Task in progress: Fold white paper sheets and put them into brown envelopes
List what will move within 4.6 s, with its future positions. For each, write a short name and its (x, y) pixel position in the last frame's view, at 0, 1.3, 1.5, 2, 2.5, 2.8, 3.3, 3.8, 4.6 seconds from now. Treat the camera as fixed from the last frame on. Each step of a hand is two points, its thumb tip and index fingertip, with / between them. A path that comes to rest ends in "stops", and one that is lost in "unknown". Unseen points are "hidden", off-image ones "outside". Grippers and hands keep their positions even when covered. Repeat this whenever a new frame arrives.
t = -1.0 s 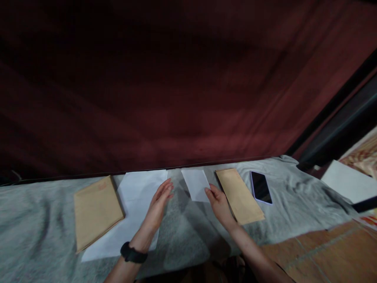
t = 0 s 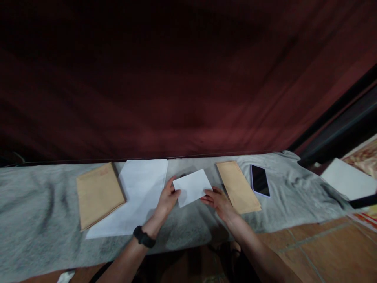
left hand: (183, 191)/(178, 177) (188, 198)/(184, 184) (186, 198)/(181, 184) (186, 198)/(182, 184) (191, 201)/(189, 186) (189, 201)/(186, 186) (188, 195)/(188, 183) (187, 196)/(183, 182) (189, 205)/(189, 189)
right hand: (206, 190)/(208, 189) (203, 193)/(203, 181) (204, 193)/(204, 181) (195, 201)/(195, 188) (197, 200)/(198, 187) (201, 198)/(203, 185) (194, 194)/(193, 183) (199, 193)/(202, 181) (197, 209)/(198, 193)

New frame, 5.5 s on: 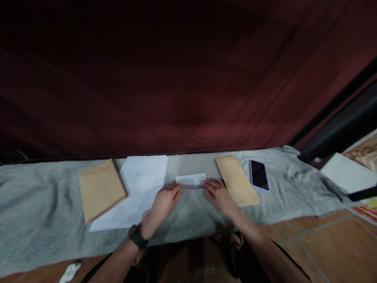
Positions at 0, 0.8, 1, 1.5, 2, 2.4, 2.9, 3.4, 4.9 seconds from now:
left hand: (179, 191)/(183, 191) (178, 183)/(179, 174) (177, 184)/(179, 176) (193, 195)/(187, 181) (188, 194)/(183, 181) (186, 193)/(183, 181) (190, 191)/(189, 179) (190, 191)/(188, 178) (193, 192)/(191, 180)
right hand: (206, 192)/(202, 186) (194, 191)/(193, 179) (189, 198)/(188, 185) (196, 195)/(195, 182) (202, 191)/(204, 180) (197, 195)/(199, 184) (204, 191)/(204, 181) stops

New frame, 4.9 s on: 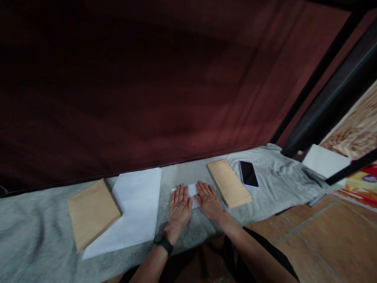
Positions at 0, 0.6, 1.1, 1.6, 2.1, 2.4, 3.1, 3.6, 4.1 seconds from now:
left hand: (190, 200)/(186, 188) (185, 200)/(180, 189) (181, 203)/(173, 192) (175, 199)/(172, 189) (174, 195)/(170, 187) (173, 189)/(173, 182) (177, 197)/(176, 202) (173, 198)/(175, 199) (190, 200)/(185, 189)
right hand: (198, 196)/(197, 186) (195, 197)/(197, 186) (196, 197)/(198, 185) (190, 207)/(191, 192) (191, 209)/(189, 192) (196, 191)/(194, 192) (201, 185)/(200, 183) (187, 204)/(185, 192) (192, 205)/(188, 194)

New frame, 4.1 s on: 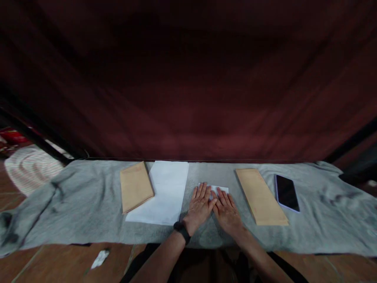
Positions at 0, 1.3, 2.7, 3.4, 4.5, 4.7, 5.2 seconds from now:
brown envelope: (135, 186) (133, 172) (215, 177) (216, 206) (218, 210) (220, 212) (213, 207)
left hand: (214, 200)/(211, 188) (142, 183)/(137, 182) (210, 206)/(203, 212) (212, 226)/(218, 196) (215, 224)/(227, 203) (215, 227)/(229, 205) (210, 221)/(222, 199)
right hand: (215, 206)/(212, 194) (219, 202)/(220, 191) (229, 193)/(226, 187) (230, 212)/(226, 206) (243, 226)/(233, 217) (236, 229)/(227, 213) (240, 212)/(230, 204)

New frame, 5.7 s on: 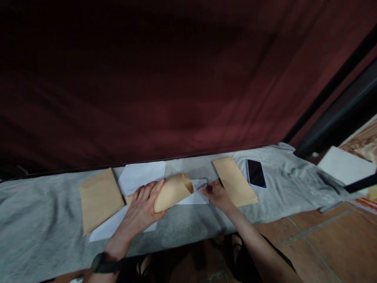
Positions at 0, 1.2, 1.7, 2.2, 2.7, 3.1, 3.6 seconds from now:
folded white paper: (196, 193) (198, 184) (201, 183) (200, 183) (201, 182) stops
brown envelope: (164, 194) (158, 192) (163, 192) (172, 190) (176, 190) stops
left hand: (164, 207)/(163, 181) (160, 203)/(158, 179) (165, 202)/(163, 179) (172, 202)/(170, 178) (176, 202)/(176, 179) (179, 204)/(179, 180) (180, 203)/(179, 179)
right hand: (203, 190)/(208, 188) (211, 180)/(208, 181) (211, 181)/(212, 186) (206, 181)/(205, 184) (203, 183)/(201, 184) (206, 180)/(204, 182) (202, 185)/(200, 188)

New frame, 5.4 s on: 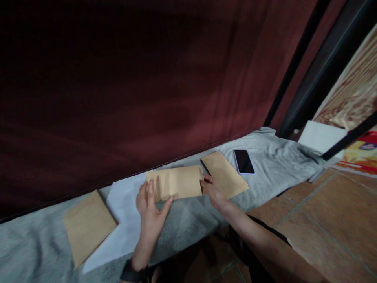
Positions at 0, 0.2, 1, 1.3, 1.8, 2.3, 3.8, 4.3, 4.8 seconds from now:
brown envelope: (175, 183) (178, 171) (177, 177) (178, 184) (179, 189) stops
left hand: (169, 198)/(151, 182) (165, 197)/(163, 194) (180, 196)/(179, 198) (176, 201)/(175, 204) (173, 207)/(173, 207) (183, 178)/(182, 169) (186, 216)/(190, 204) (181, 211)/(182, 198) (174, 214)/(170, 199)

